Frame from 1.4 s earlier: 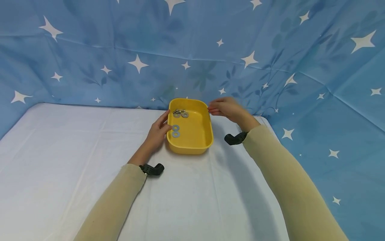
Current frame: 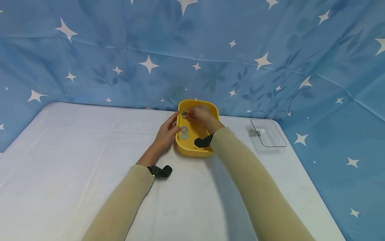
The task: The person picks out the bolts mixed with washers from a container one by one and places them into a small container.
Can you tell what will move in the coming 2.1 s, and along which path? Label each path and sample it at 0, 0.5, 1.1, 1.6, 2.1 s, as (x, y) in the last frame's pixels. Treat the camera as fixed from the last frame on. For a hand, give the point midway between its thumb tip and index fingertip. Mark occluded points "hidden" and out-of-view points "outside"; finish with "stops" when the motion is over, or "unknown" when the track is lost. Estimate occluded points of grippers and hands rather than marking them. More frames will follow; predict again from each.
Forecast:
right hand: (191, 109) (191, 110) (191, 111) (185, 114) (183, 119)

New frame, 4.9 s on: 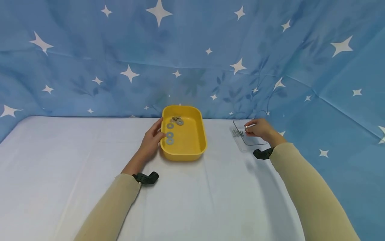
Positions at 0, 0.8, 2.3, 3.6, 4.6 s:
right hand: (248, 127) (247, 132) (241, 117) (186, 113) (175, 115)

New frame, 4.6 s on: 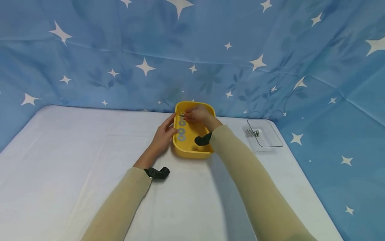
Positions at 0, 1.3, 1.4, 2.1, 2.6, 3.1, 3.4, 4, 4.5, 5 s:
silver metal bolt: (182, 115) (180, 115) (182, 113) (216, 111) (245, 117) (259, 128) (259, 132) (258, 136) (259, 137) (255, 142)
right hand: (188, 112) (181, 115) (182, 113) (218, 110) (246, 117) (260, 128) (261, 133) (261, 139) (260, 139) (261, 131)

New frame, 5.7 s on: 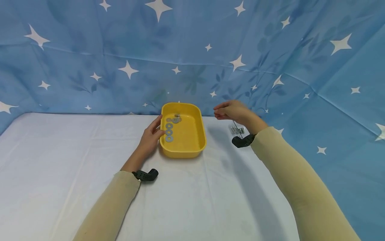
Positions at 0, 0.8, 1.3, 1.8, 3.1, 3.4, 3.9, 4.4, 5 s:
silver metal bolt: (177, 116) (177, 116) (177, 116) (177, 116) (165, 120) (167, 120) (178, 116) (201, 117) (228, 122)
right hand: (217, 111) (192, 110) (185, 112) (181, 112) (167, 119) (168, 121) (180, 117) (203, 116) (229, 122)

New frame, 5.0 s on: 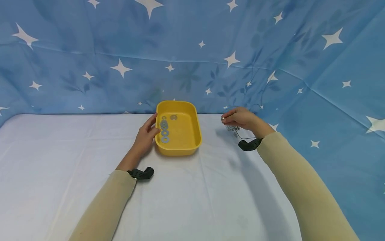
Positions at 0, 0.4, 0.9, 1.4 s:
silver metal bolt: (223, 118) (235, 123) (238, 128) (238, 131)
right hand: (224, 119) (237, 124) (240, 130) (242, 133)

